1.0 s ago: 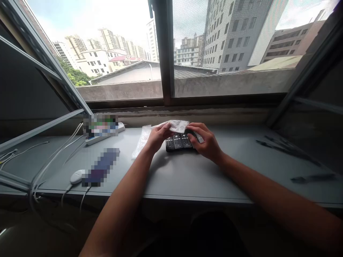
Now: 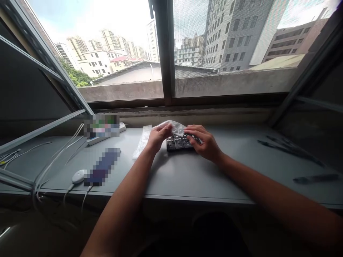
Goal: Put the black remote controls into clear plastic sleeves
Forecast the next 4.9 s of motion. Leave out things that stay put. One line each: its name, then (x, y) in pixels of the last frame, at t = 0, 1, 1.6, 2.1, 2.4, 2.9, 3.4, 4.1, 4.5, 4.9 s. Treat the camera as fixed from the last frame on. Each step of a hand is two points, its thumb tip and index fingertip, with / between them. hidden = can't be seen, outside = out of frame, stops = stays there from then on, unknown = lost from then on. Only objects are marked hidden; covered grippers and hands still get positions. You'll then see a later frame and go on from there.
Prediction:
clear plastic sleeve: (171, 127) (173, 128) (166, 127) (166, 129) (165, 128) (166, 129) stops
black remote control: (197, 141) (197, 141) (197, 141) (197, 141) (197, 141) (197, 141) (197, 141) (194, 133) (198, 126) (197, 124)
left hand: (172, 125)/(172, 125) (175, 127)/(174, 127) (155, 123)/(159, 123) (152, 124)/(156, 124) (148, 123)/(152, 123) (166, 121)/(168, 122) (159, 120)/(160, 121) (161, 121)/(161, 121) stops
right hand: (189, 137)/(183, 132) (186, 141)/(181, 132) (184, 146)/(177, 132) (185, 145)/(176, 136) (186, 144)/(177, 133) (186, 142)/(177, 133) (193, 134)/(188, 132) (194, 139)/(190, 133) (203, 122)/(200, 123) (206, 123)/(209, 122)

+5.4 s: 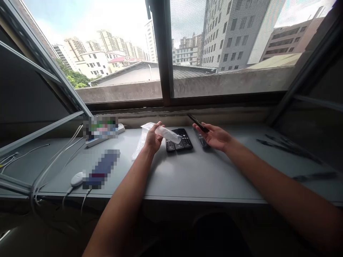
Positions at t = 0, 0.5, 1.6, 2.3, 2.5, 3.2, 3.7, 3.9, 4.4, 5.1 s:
clear plastic sleeve: (162, 131) (162, 131) (162, 132) (162, 132) (162, 131) (162, 132) (162, 131) (162, 132) (159, 128) (155, 129)
black remote control: (198, 124) (200, 127) (201, 133) (200, 135) (200, 135) (202, 130) (196, 131) (198, 132) (197, 124) (196, 139)
left hand: (160, 122)/(160, 123) (160, 123)/(160, 123) (162, 123)/(161, 124) (161, 123)/(160, 124) (161, 123)/(160, 124) (161, 124)/(159, 125) (160, 123)/(158, 124) (160, 123)/(159, 124) (153, 123)/(154, 124) (142, 124)/(149, 123)
right hand: (202, 126)/(202, 123) (203, 123)/(195, 126) (200, 124)/(191, 125) (197, 129)/(188, 132) (196, 129)/(188, 131) (202, 122)/(195, 123) (197, 126)/(191, 126) (199, 126)/(192, 126) (196, 126)/(198, 121) (187, 141)/(186, 132)

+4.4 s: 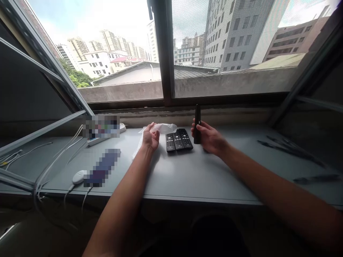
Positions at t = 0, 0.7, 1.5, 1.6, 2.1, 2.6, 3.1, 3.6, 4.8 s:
clear plastic sleeve: (160, 128) (155, 129) (152, 125) (152, 126) (153, 126) (155, 123) (157, 124) (161, 120) (169, 121)
black remote control: (197, 124) (196, 140) (185, 136) (184, 136) (184, 139) (184, 140) (183, 138) (183, 140) (185, 136)
left hand: (154, 122)/(154, 124) (143, 124)/(149, 122) (139, 123)/(145, 121) (139, 122)/(145, 121) (154, 118)/(156, 118) (167, 123)/(169, 121) (169, 122)/(170, 121) (176, 130)/(176, 123) (174, 130)/(173, 132)
right hand: (196, 126)/(198, 121) (187, 141)/(185, 132) (186, 137)/(188, 142) (185, 138)/(187, 143) (185, 139)/(183, 142) (184, 140)/(184, 144) (184, 140)/(183, 141) (183, 143)/(181, 140) (186, 138)/(185, 137)

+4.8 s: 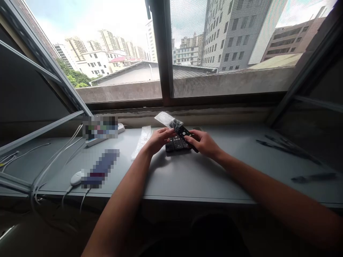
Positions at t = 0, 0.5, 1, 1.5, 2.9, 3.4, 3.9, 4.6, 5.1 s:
clear plastic sleeve: (168, 121) (170, 123) (170, 124) (170, 126) (168, 127) (170, 125) (175, 126) (176, 124) (168, 122)
left hand: (173, 130)/(172, 132) (174, 129)/(172, 135) (172, 126)/(169, 132) (171, 124)/(172, 132) (170, 122)/(174, 122) (178, 128)/(179, 127) (181, 133)/(172, 140) (176, 126)/(171, 136) (183, 135)/(173, 145)
right hand: (184, 138)/(184, 137) (184, 138)/(183, 138) (185, 138)/(184, 140) (184, 139)/(182, 140) (182, 143)/(180, 140) (184, 139)/(182, 130) (185, 136)/(183, 130) (186, 134)/(184, 130) (188, 131)/(184, 131)

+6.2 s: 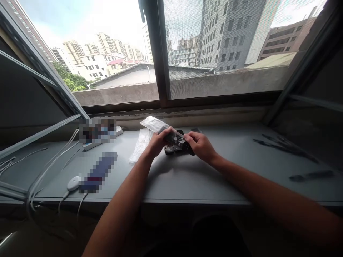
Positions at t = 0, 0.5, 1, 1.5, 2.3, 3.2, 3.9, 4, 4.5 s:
clear plastic sleeve: (162, 128) (152, 128) (156, 126) (161, 126) (168, 129) (168, 129) (164, 126) (167, 128) (172, 131)
black remote control: (177, 139) (171, 135) (165, 131) (166, 131) (170, 129) (169, 129) (164, 126) (167, 128) (172, 131)
left hand: (172, 128)/(174, 133) (160, 124)/(162, 128) (169, 125)/(171, 132) (176, 130)/(176, 135) (185, 139)/(183, 141) (181, 132)/(182, 134) (179, 131)/(175, 125) (181, 135)/(177, 125) (181, 134)/(182, 127)
right hand: (184, 135)/(189, 145) (182, 135)/(182, 138) (177, 142)/(179, 137) (178, 143)/(178, 136) (181, 142)/(179, 134) (187, 140)/(178, 130) (192, 127)/(185, 127) (188, 128)/(181, 134) (177, 145)/(177, 153)

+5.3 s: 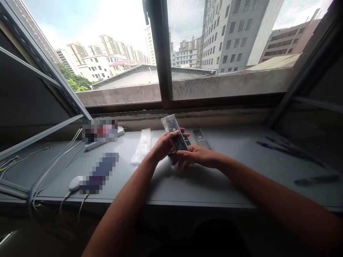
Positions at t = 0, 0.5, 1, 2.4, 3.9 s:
clear plastic sleeve: (175, 134) (174, 141) (179, 147) (175, 132) (191, 139)
black remote control: (175, 136) (175, 142) (179, 148) (176, 134) (191, 140)
left hand: (179, 130)/(184, 131) (175, 128)/(177, 134) (184, 134)/(187, 143) (178, 130)/(180, 129) (186, 152)/(185, 142)
right hand: (177, 153)/(172, 161) (177, 165)/(172, 169) (185, 162)/(185, 167) (182, 142)/(181, 127) (193, 140)/(193, 141)

